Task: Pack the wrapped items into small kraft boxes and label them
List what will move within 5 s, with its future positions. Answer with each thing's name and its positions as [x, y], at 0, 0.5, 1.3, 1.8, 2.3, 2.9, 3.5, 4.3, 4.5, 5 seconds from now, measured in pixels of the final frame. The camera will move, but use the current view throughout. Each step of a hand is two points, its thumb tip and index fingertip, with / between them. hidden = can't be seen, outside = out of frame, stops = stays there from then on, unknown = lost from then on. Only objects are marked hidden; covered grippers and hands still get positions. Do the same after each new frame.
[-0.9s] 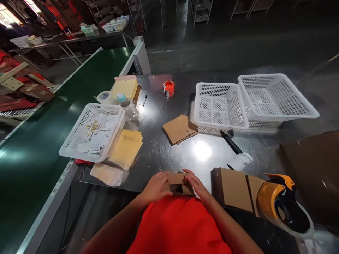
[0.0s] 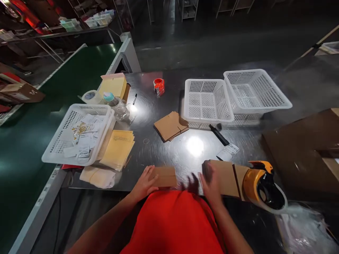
small kraft box: [164, 177] [170, 179] [160, 182] [156, 181] [152, 180] [160, 178] [161, 179] [163, 180] [165, 179] [139, 178]
yellow tape dispenser: [263, 186] [262, 183] [170, 181] [169, 182] [171, 179] [169, 179] [170, 179] [182, 182] [193, 182] [165, 177]
left hand: [157, 188]/[159, 177] [161, 189]/[165, 178] [161, 190]/[163, 177] [150, 171]/[152, 178] [142, 173]/[144, 177] [153, 172]/[157, 173] [160, 188]/[158, 172] [162, 189]/[162, 167] [159, 189]/[159, 166] [150, 187]/[153, 163]
right hand: [202, 174]/[208, 165] [248, 188]/[257, 190] [179, 177]/[185, 184] [178, 176]/[186, 183] [176, 176]/[187, 182] [174, 174]/[185, 181] [174, 174]/[185, 181] [186, 182]/[196, 185] [197, 183]/[204, 187] [169, 177]/[177, 179]

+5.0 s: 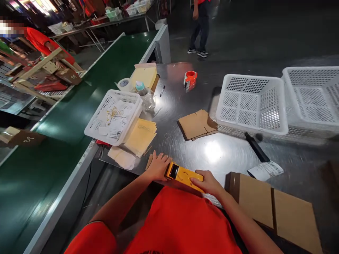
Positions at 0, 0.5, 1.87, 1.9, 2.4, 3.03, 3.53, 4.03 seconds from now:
small kraft box: [158, 169] [162, 167] [187, 170] [188, 171] [216, 191] [222, 188] [179, 168] [178, 168]
small kraft box: [253, 200] [253, 200] [253, 200] [253, 200] [253, 200] [249, 200] [198, 173] [197, 174]
small kraft box: [295, 220] [295, 220] [295, 220] [295, 220] [295, 220] [283, 217] [220, 180] [220, 180]
yellow tape dispenser: [185, 177] [189, 176] [213, 157] [210, 158] outside outside stops
left hand: [167, 180]/[172, 158] [165, 179]/[172, 158] [191, 179]/[189, 158] [192, 182]/[191, 160] [216, 174]/[210, 171] [220, 188]/[221, 167] [182, 175]/[184, 152] [183, 173]/[186, 154]
right hand: [190, 178]/[198, 182] [195, 177]/[199, 180] [216, 171]/[217, 169] [214, 173]/[214, 171] [326, 228]/[325, 220] [286, 211]/[290, 206] [222, 176]/[227, 172] [224, 175]/[228, 171]

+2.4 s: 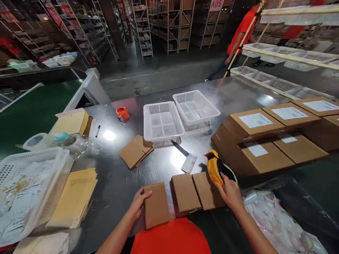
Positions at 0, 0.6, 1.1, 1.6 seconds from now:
small kraft box: [156, 205] [165, 196] [125, 204] [125, 205]
small kraft box: [185, 193] [185, 192] [145, 197] [145, 197]
small kraft box: [208, 190] [204, 190] [164, 190] [164, 190]
yellow tape dispenser: [218, 170] [225, 176] stops
left hand: [152, 188]/[151, 187] [166, 198]/[161, 177] [131, 210]/[129, 182] [132, 207]/[132, 183]
right hand: [215, 181]/[216, 176] [204, 184]/[207, 178] [164, 185]/[169, 178] [165, 183]/[169, 177]

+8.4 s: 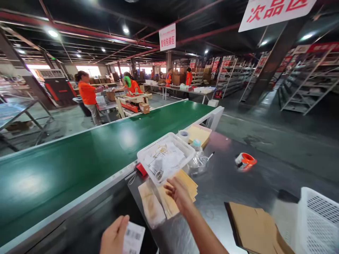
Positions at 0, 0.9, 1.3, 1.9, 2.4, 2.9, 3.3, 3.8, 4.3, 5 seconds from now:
strip of shipping labels: [132, 238] outside hidden outside outside outside outside outside outside outside
left hand: [129, 216]/[123, 236] outside unknown
right hand: [170, 179]/[171, 180] outside unknown

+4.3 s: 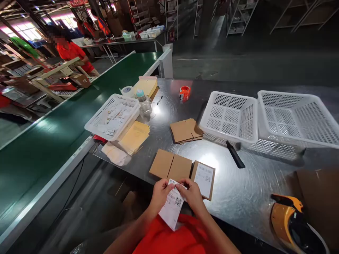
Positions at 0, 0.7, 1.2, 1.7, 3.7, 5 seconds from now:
strip of shipping labels: [172, 205] [173, 196] [173, 202] [157, 194] [110, 195] hidden
white shipping label: hidden [178, 180] [178, 173] hidden [182, 171] [182, 171]
left hand: [176, 184]/[170, 189] [174, 188]/[173, 196] [170, 207]/[170, 217] [153, 205]/[153, 212] [111, 183]/[114, 179] [162, 160]/[160, 161]
right hand: [174, 183]/[177, 184] [182, 166]/[182, 170] [186, 157]/[186, 156] [169, 169]/[177, 157] [156, 161]/[155, 154] [211, 190]/[214, 185]

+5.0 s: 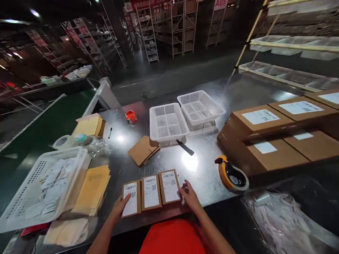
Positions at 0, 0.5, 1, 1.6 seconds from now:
small kraft box: [131, 198] [131, 194] [213, 186] [285, 155]
small kraft box: [151, 193] [149, 192] [262, 186] outside
small kraft box: [170, 186] [168, 186] [325, 192] outside
white shipping label: [170, 186] [167, 185] [318, 189] outside
white shipping label: [151, 192] [149, 192] [262, 186] outside
white shipping label: [130, 198] [130, 194] [213, 185] [288, 154]
left hand: [131, 192]/[131, 194] [133, 192]/[132, 187] [201, 186]/[192, 169] [307, 163]/[258, 148]

